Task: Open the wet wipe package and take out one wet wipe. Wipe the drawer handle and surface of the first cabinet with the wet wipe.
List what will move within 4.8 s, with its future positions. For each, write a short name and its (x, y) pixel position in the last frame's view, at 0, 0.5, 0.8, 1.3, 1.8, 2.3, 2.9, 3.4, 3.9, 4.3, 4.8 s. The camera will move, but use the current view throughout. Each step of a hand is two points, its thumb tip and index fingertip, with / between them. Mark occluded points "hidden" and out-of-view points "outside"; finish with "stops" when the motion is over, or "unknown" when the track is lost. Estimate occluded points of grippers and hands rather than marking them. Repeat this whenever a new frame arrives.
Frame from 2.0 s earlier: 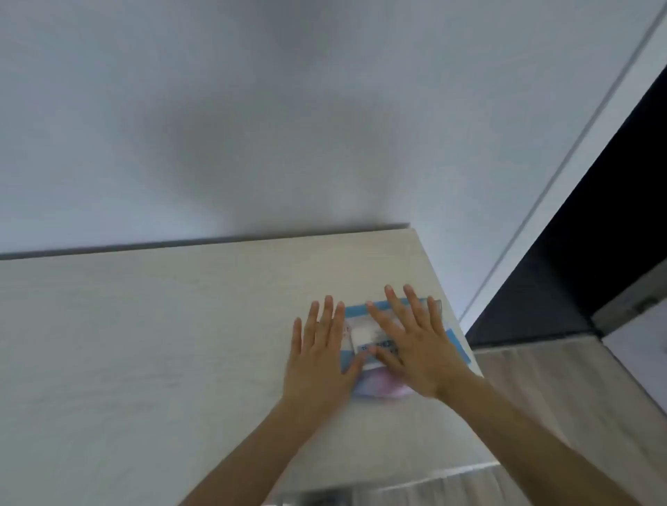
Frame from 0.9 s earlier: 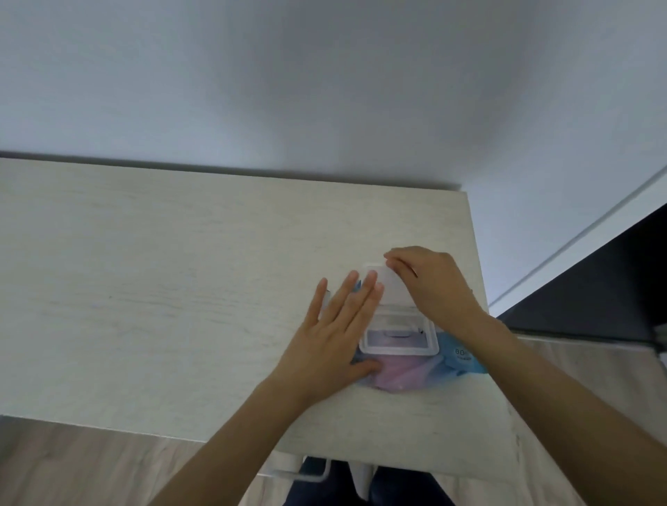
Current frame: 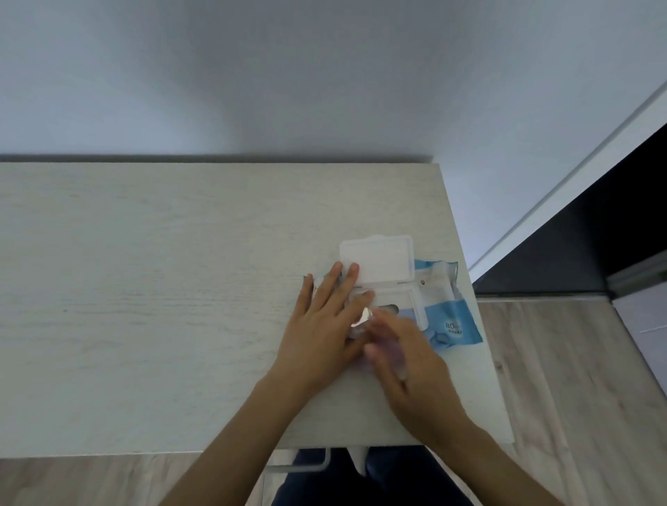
white wet wipe: hidden hidden hidden hidden hidden (387, 297) (521, 217) (533, 267) (643, 485) outside outside
left hand: (371, 325)/(364, 288) (374, 320)/(361, 285) (374, 322)/(360, 285) (372, 321)/(360, 285) (371, 321)/(359, 285) (370, 323)/(359, 288) (413, 357)/(384, 317) (406, 248)/(371, 200) (423, 398)/(401, 321) outside/(342, 436) outside/(211, 444)
right hand: (363, 346)/(361, 309) (374, 327)/(378, 325) (377, 330)/(382, 328) (380, 312)/(385, 316) (379, 309)/(376, 306) (390, 283)/(392, 281) (570, 133)/(554, 135) (650, 191)/(600, 180) outside outside outside

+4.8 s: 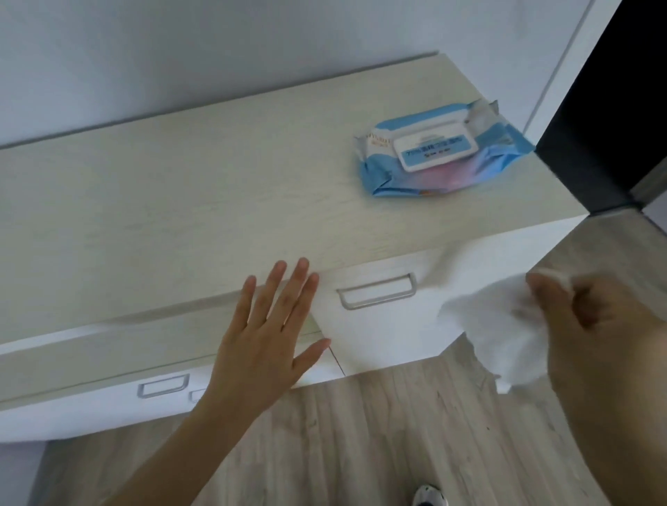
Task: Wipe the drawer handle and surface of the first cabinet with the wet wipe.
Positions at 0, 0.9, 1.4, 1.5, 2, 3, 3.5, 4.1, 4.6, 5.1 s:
white wet wipe: (502, 327) (351, 320) (349, 319) (324, 319) (356, 308) (330, 307) (338, 309) (340, 303) (345, 301) (345, 299)
left hand: (328, 326)/(309, 269) (320, 294)/(310, 268) (325, 295)/(314, 269) (319, 292)/(313, 269) (327, 299)/(312, 267) (327, 323)/(315, 271) (322, 318)/(312, 272) (328, 292)/(310, 265) (332, 294)/(313, 264) (334, 297)/(312, 263)
right hand: (534, 259)/(534, 297) (349, 317)/(351, 294) (352, 303)/(349, 289) (339, 304)/(334, 290) (384, 297)/(374, 279) (340, 300)/(337, 275) (353, 302)/(353, 273) (353, 302)/(353, 287) (361, 308)/(362, 281) (360, 301)/(365, 285)

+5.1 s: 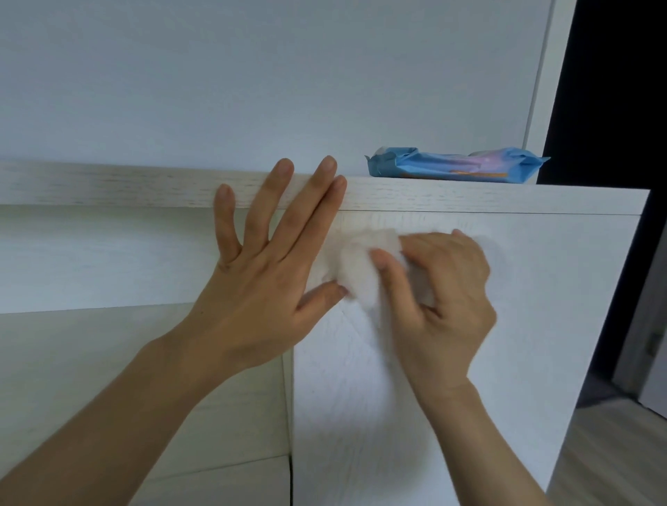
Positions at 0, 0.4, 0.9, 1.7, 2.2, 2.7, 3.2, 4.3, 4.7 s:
white wet wipe: (367, 271) (390, 294) (338, 289) (362, 292) (358, 290) (347, 290) (348, 289) (354, 301) (368, 297)
left hand: (349, 264)/(330, 169) (370, 319)/(334, 180) (360, 300)/(338, 187) (357, 290)/(338, 188) (355, 286)/(335, 183) (356, 284)/(334, 185) (354, 284)/(336, 183) (346, 275)/(333, 183) (346, 274)/(335, 184)
right hand: (401, 245)/(399, 251) (425, 246)/(421, 247) (357, 248)/(368, 241) (382, 253)/(400, 223) (375, 248)/(373, 240) (375, 259)/(371, 235) (374, 251)/(374, 224) (359, 251)/(375, 229) (380, 255)/(394, 230)

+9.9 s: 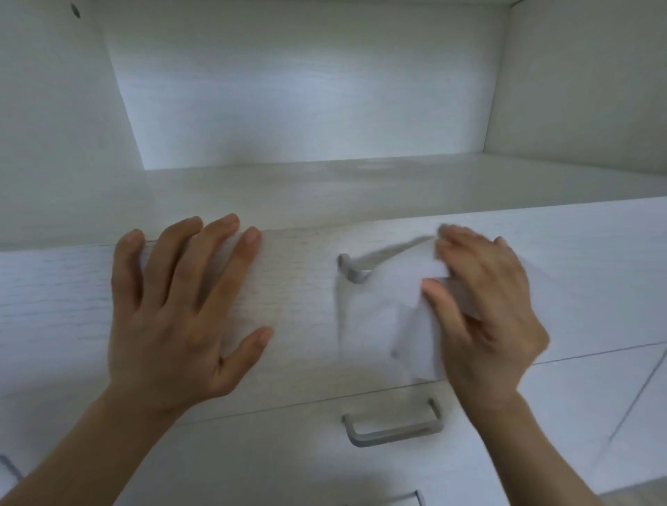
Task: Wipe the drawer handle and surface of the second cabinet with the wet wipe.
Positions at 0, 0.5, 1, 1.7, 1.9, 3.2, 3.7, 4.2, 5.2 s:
white wet wipe: (396, 310) (386, 275) (388, 288) (377, 271) (346, 282) (367, 269) (410, 235) (376, 279) (358, 292)
right hand: (434, 264)/(441, 239) (372, 263)/(397, 236) (386, 264)/(390, 252) (397, 280)/(358, 256) (354, 295)/(331, 256) (335, 240)/(352, 226) (311, 247)/(317, 227) (354, 267)/(376, 222) (351, 266)/(370, 225)

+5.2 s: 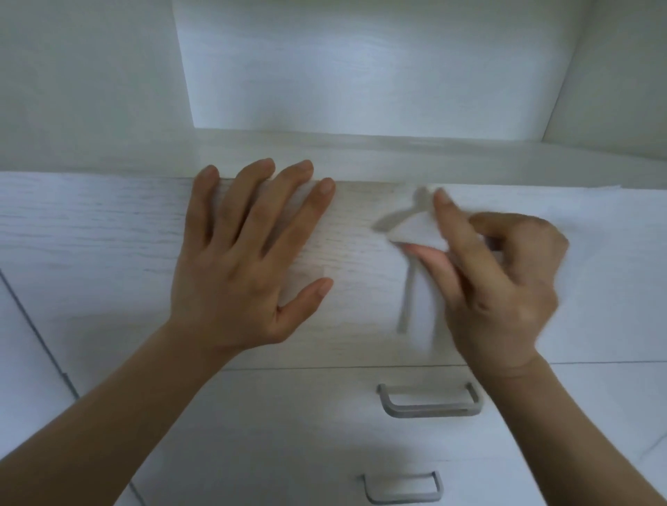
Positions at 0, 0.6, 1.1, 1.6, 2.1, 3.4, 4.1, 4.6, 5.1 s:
white wet wipe: (425, 256) (382, 265) (421, 237) (410, 263) (465, 247) (438, 443) (394, 417) (408, 410) (417, 407)
left hand: (327, 254)/(314, 169) (327, 256)/(313, 170) (328, 253)/(313, 167) (326, 255)/(312, 169) (326, 255)/(315, 168) (333, 353)/(333, 286) stops
right hand: (420, 229)/(449, 186) (383, 226)/(391, 197) (402, 222)/(447, 171) (412, 208)/(433, 177) (484, 233)/(492, 203) (456, 388)/(450, 395) (398, 402)/(418, 381) (417, 404)/(429, 389) (424, 401)/(435, 386)

